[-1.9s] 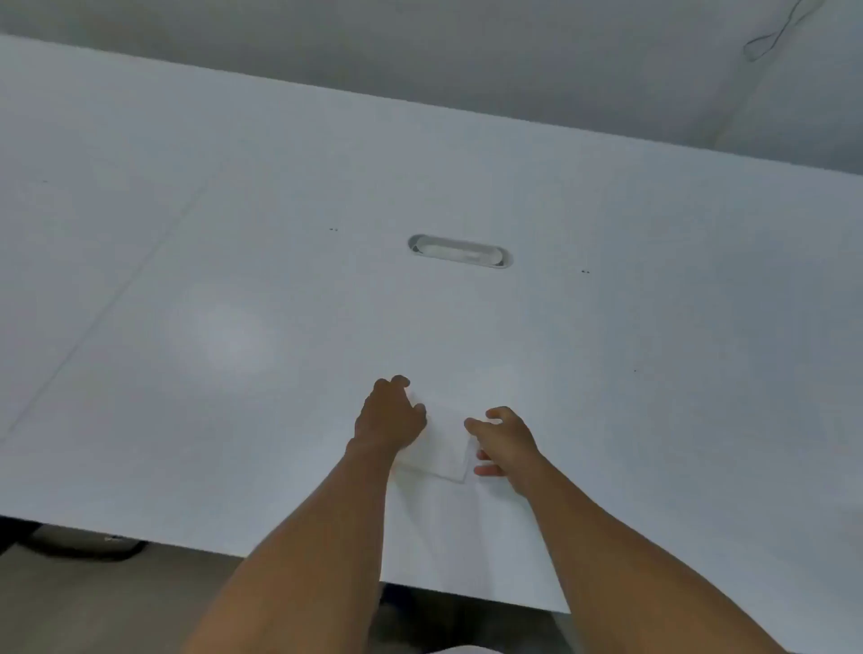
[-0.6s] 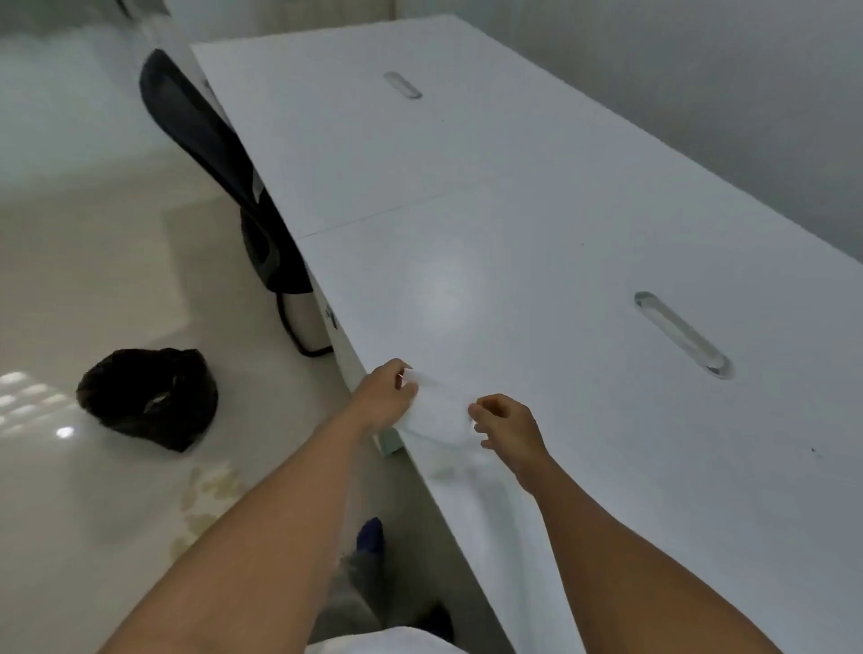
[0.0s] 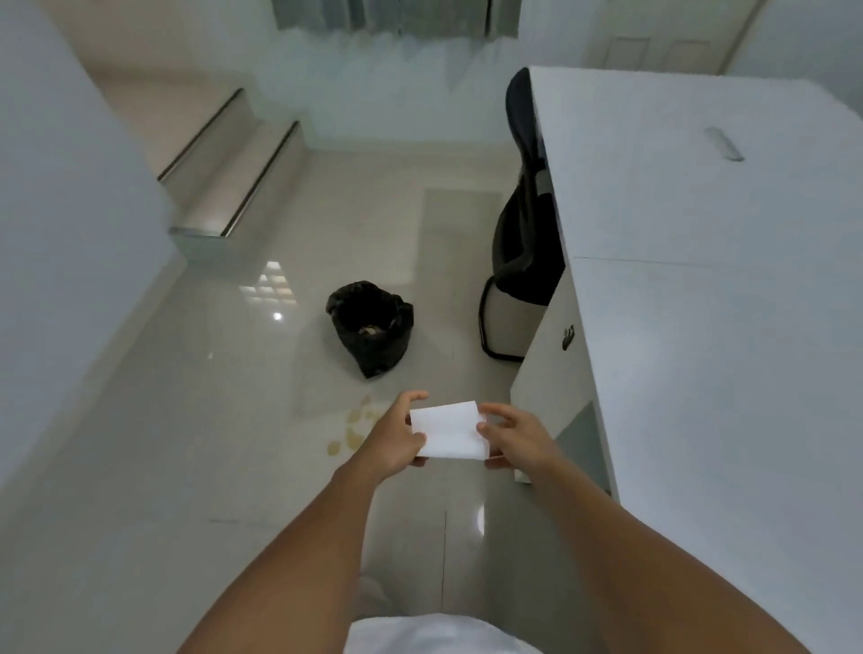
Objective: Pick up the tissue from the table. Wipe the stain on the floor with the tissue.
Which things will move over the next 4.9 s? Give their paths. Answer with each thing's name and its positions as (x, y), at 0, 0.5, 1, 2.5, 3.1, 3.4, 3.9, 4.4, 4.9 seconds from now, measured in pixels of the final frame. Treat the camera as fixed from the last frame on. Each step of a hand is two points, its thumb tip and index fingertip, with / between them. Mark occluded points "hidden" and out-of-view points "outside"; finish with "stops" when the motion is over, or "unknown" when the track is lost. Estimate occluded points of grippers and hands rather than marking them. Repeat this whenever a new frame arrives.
white paper tissue: (449, 430) (345, 367) (362, 383) (387, 407) (386, 411) (394, 418) (386, 398) (352, 408) (354, 416)
left hand: (419, 436)/(429, 396) (326, 372)/(336, 354) (351, 396)/(351, 378) (371, 413)/(367, 401) (345, 470)/(318, 449) stops
right hand: (480, 426)/(476, 413) (364, 366)/(358, 350) (375, 378)/(370, 368) (391, 413)/(390, 409) (394, 413)/(392, 416) (395, 422)/(394, 417) (390, 399)/(388, 394) (355, 410)/(352, 408) (358, 418)/(355, 413)

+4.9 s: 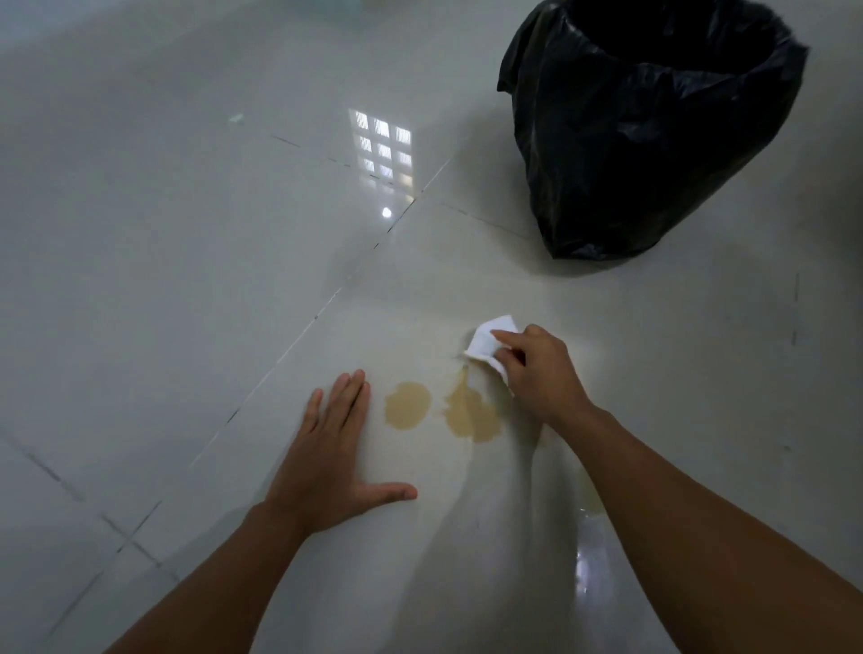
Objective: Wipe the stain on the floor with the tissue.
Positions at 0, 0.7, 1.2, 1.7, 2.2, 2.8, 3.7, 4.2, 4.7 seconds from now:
white paper tissue: (491, 342) (406, 379) (427, 332) (375, 412) (381, 382) (370, 421) (442, 392) (446, 474) (431, 476)
left hand: (415, 492)/(363, 387) (406, 489)/(344, 394) (402, 493)/(344, 395) (398, 492)/(338, 384) (383, 487)/(325, 392) (380, 484)/(327, 393) (398, 489)/(337, 393) (408, 511)/(353, 406) (391, 536)/(358, 417)
right hand: (502, 352)/(494, 335) (417, 396)/(401, 380) (436, 337)/(433, 334) (390, 422)/(373, 416) (405, 396)/(394, 389) (397, 436)/(372, 428) (456, 408)/(434, 403) (445, 491)/(444, 488) (445, 481)/(437, 481)

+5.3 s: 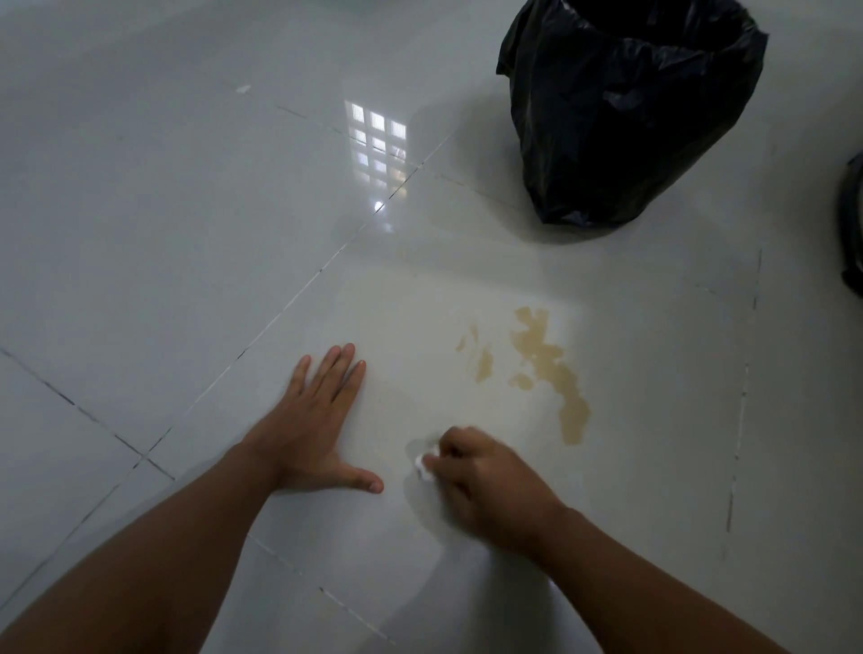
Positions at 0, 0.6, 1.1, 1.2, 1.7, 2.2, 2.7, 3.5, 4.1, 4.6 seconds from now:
white paper tissue: (426, 464) (466, 443) (497, 292) (477, 303) (519, 327) (527, 303) (543, 331) (609, 380) (596, 410) (588, 414)
left hand: (386, 481)/(359, 357) (402, 451)/(363, 367) (438, 413)/(409, 336) (439, 417)/(408, 338) stops
right hand: (434, 471)/(428, 473) (470, 448)/(465, 448) (502, 295)/(495, 296) (480, 306)/(477, 310) (528, 337)/(518, 334) (532, 304)/(531, 311) (548, 336)/(543, 334) (610, 384)/(610, 380) (593, 419)/(597, 404) (586, 416)/(586, 402)

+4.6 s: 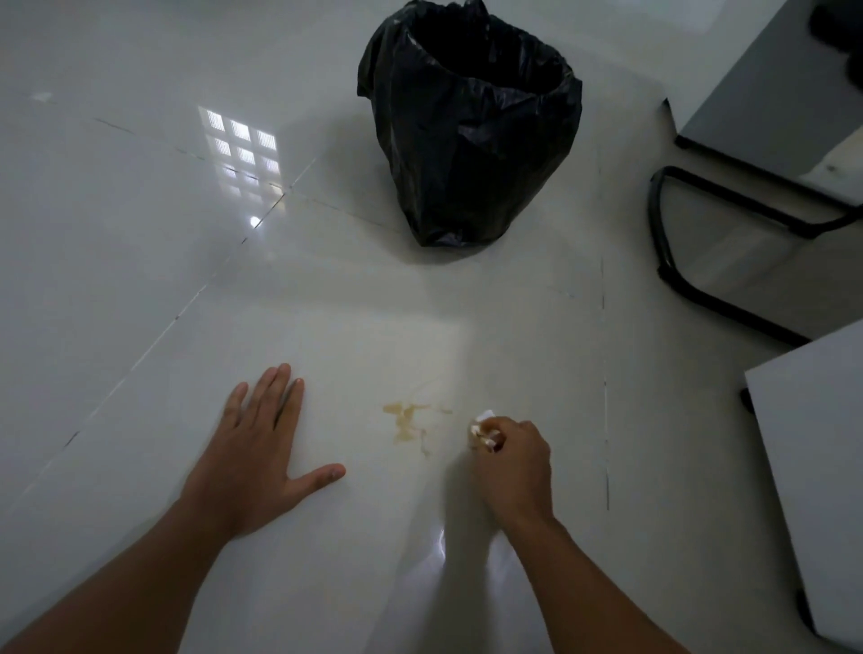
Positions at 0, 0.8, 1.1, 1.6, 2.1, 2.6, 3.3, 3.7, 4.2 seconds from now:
white paper tissue: (484, 430) (432, 391) (413, 394) (399, 413) (409, 437) (415, 446) (379, 394) (436, 411) (434, 415)
right hand: (483, 432)/(482, 418) (443, 399)/(423, 380) (421, 400)/(400, 383) (394, 418)/(383, 406) (415, 408)/(416, 418) (413, 453)/(414, 431) (389, 386)/(382, 387) (446, 404)/(441, 403) (442, 410)/(435, 411)

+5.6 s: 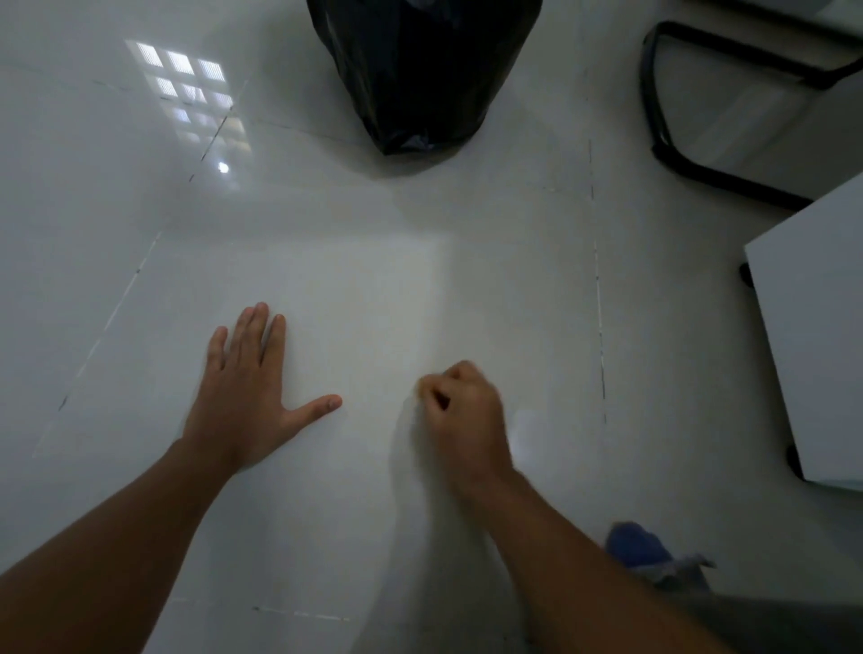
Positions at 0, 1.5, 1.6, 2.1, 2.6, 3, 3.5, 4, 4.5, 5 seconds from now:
white paper tissue: (425, 387) (300, 221) (258, 224) (227, 233) (231, 307) (291, 433) (330, 461) (444, 401) (482, 373) (382, 306)
left hand: (334, 397)/(275, 324) (268, 375)/(190, 320) (268, 376)/(190, 321) (257, 365)/(187, 318) (257, 369)/(188, 322) (238, 377)/(191, 328) stops
right hand: (433, 394)/(428, 406) (316, 220)/(309, 230) (278, 226)/(270, 238) (242, 229)/(230, 233) (244, 303)/(228, 308) (309, 435)/(291, 439) (344, 468)/(335, 472) (459, 409)/(452, 409) (489, 389)/(476, 381) (388, 312)/(386, 316)

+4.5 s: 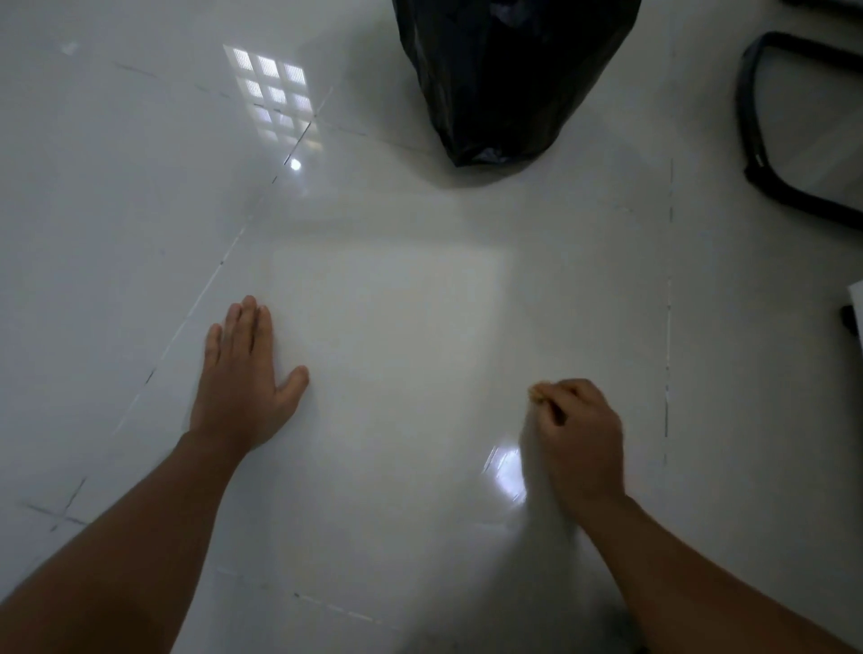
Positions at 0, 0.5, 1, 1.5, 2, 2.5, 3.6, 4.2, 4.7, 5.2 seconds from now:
white paper tissue: (537, 394) (441, 314) (443, 269) (475, 317) (491, 395) (516, 332) (391, 482) (549, 403) (502, 309) (360, 339)
left hand: (299, 370)/(260, 317) (300, 369)/(260, 317) (302, 372)/(282, 320) stops
right hand: (543, 410)/(530, 400) (446, 321)/(443, 325) (447, 273)/(444, 274) (482, 330)/(471, 324) (494, 407)/(490, 419) (521, 333)/(515, 335) (411, 488)/(401, 485) (560, 423)/(548, 412) (514, 318)/(504, 313) (373, 334)/(367, 340)

